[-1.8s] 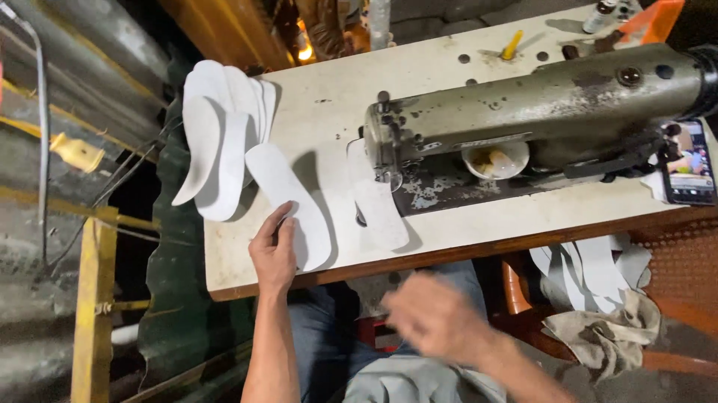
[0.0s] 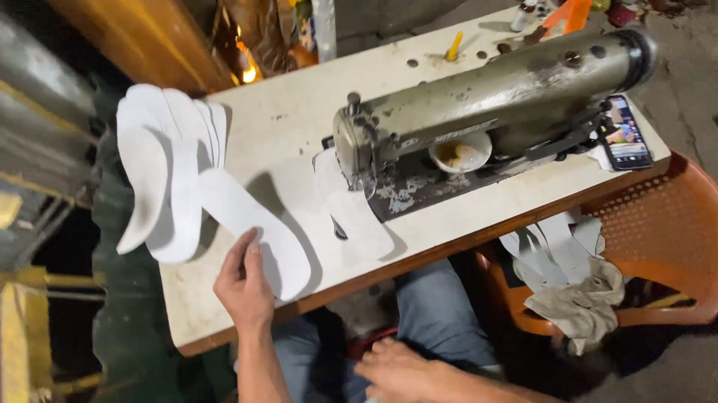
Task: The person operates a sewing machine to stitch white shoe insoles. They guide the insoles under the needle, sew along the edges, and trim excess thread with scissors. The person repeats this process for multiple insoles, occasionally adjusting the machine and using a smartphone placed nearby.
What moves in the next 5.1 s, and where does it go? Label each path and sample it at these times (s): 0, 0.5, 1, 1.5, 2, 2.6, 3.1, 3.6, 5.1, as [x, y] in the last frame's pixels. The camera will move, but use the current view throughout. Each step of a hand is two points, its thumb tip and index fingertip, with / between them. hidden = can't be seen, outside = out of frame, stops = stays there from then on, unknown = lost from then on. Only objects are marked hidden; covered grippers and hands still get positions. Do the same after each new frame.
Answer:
white shoe insole: [256, 232] [256, 231] [258, 231] [259, 231] [261, 231] [272, 224] stops
left hand: [253, 247]/[251, 233] [255, 247]/[256, 233] [256, 248]/[257, 232] [258, 248]/[258, 233] [260, 246]/[260, 232] [332, 241]/[319, 222] [390, 262]/[354, 217] [394, 267]/[356, 220] [388, 269]/[355, 224]
right hand: [368, 389]/[366, 377] outside outside [393, 239]/[390, 229] [385, 250]/[385, 231] [387, 248]/[387, 230] [392, 241]/[389, 230] [393, 245]/[390, 234] [393, 248]/[390, 234]

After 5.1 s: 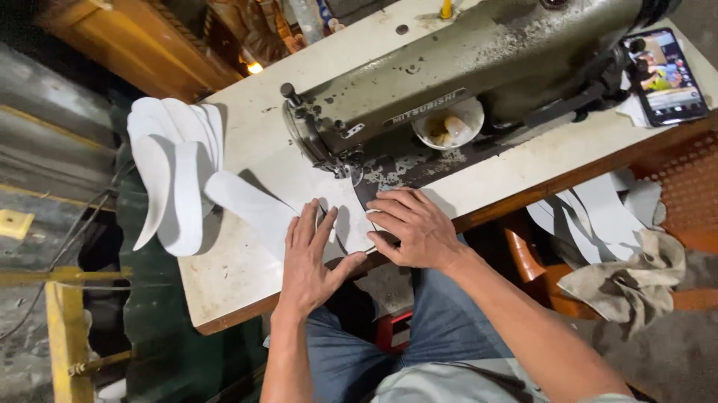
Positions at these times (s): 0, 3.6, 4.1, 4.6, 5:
left hand: [367, 255]/[335, 211] [374, 244]/[333, 208] [372, 241]/[333, 207] [367, 239]/[326, 206] [371, 231]/[330, 201]

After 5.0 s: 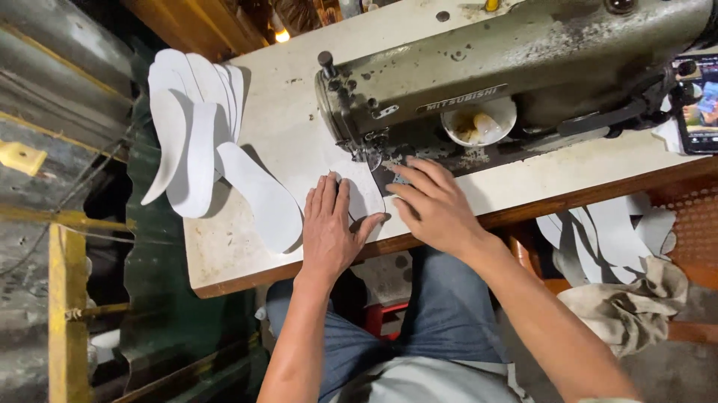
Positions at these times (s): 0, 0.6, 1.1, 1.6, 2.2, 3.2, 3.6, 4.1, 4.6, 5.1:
off-white shoe insole: [353, 172] [358, 168] [358, 170] [353, 165] [327, 131] [311, 186] [343, 199] [366, 213] [363, 211] [361, 204]
left hand: [385, 217]/[348, 181] [380, 205]/[346, 166] [372, 192]/[341, 153] [364, 184]/[339, 152] [358, 176]/[339, 155] [348, 212]/[331, 188] [366, 236]/[352, 207] [382, 285]/[368, 251] [370, 274]/[360, 249] [363, 267]/[357, 237]
right hand: [392, 198]/[389, 188] [385, 200]/[379, 185] stops

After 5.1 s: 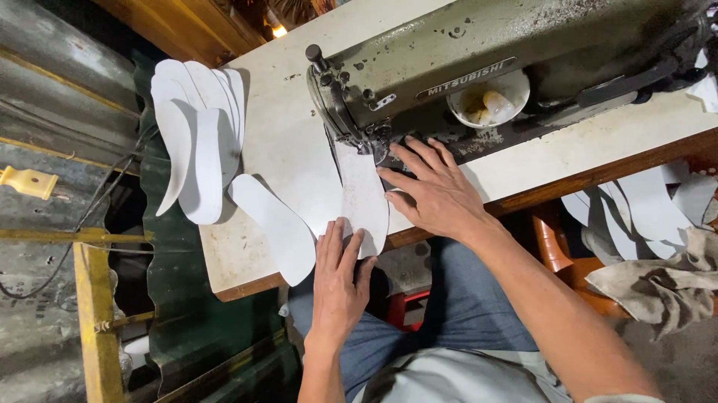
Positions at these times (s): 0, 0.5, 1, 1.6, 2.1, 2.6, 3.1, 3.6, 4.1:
off-white shoe insole: [363, 196] [361, 190] [360, 182] [358, 176] [356, 170] [354, 165] [353, 160] [350, 157] [348, 153]
left hand: [371, 260]/[362, 230] [369, 252]/[360, 223] [373, 241]/[360, 216] [375, 229]/[360, 207] [372, 221]/[357, 200] [367, 213]/[354, 190] [365, 204]/[351, 182] [364, 196]/[350, 175] [368, 188]/[350, 170]

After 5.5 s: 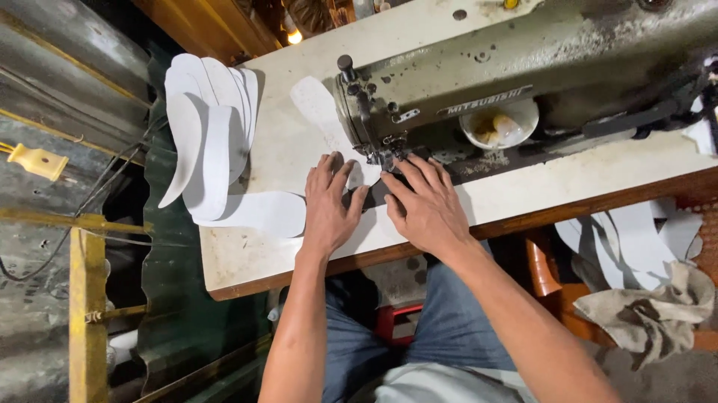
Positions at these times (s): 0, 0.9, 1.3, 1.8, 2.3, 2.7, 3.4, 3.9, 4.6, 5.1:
off-white shoe insole: [333, 132] [318, 153] [314, 165] [320, 180] [334, 196] [350, 213] [373, 209] [371, 205] [371, 198] [375, 200]
white shoe insole: [256, 212] [256, 212] [256, 212] [256, 212] [256, 212] [256, 212] [256, 212] [266, 238] [315, 274] [328, 276]
left hand: [369, 186]/[354, 164] [364, 190]/[348, 171] [366, 197]/[348, 180] [352, 208]/[338, 187] [345, 241]/[329, 220] [363, 274]/[345, 255] [364, 287]/[356, 269] [312, 294]/[290, 272] [331, 299]/[310, 267] [336, 286]/[332, 256]
right hand: [388, 197]/[384, 178] [389, 199]/[383, 182] [389, 199]/[383, 180] [390, 198]/[384, 180] [392, 199]/[386, 182] [391, 200]/[385, 180] [390, 203]/[390, 178] [389, 205]/[389, 179] [389, 210]/[389, 181] [390, 217]/[389, 181]

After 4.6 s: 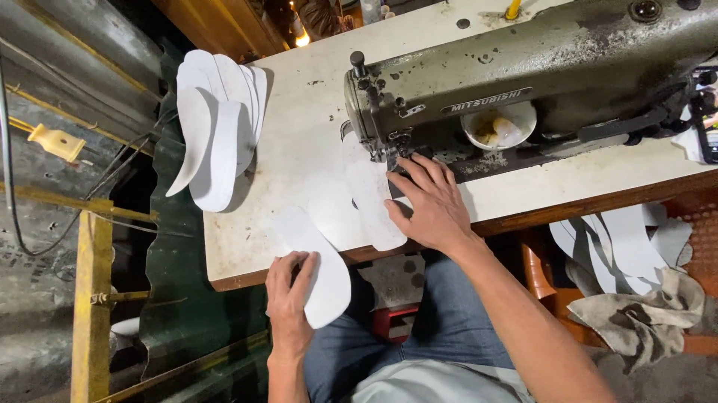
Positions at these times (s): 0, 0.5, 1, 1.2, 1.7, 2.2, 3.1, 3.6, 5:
off-white shoe insole: [371, 191] [376, 194] [371, 177] [371, 176] [376, 183] [373, 180] [372, 176] [372, 173] [368, 168]
white shoe insole: [314, 266] [364, 260] [435, 264] [426, 256] [383, 245] [396, 254] [409, 264] [412, 262] [401, 243]
left hand: [329, 288]/[311, 255] [335, 275]/[332, 245] [391, 276]/[392, 250] [385, 265]/[388, 243] [366, 266]/[362, 238] [379, 277]/[373, 248] [387, 280]/[383, 250] [386, 267]/[388, 239] [361, 225]/[385, 201]
right hand: [389, 203]/[389, 176] [390, 210]/[389, 176] [404, 203]/[389, 176] [391, 208]/[389, 175] [391, 223]/[386, 177] [389, 225]/[385, 177] [390, 213]/[386, 185] [394, 199]/[387, 189] [389, 202]/[385, 183]

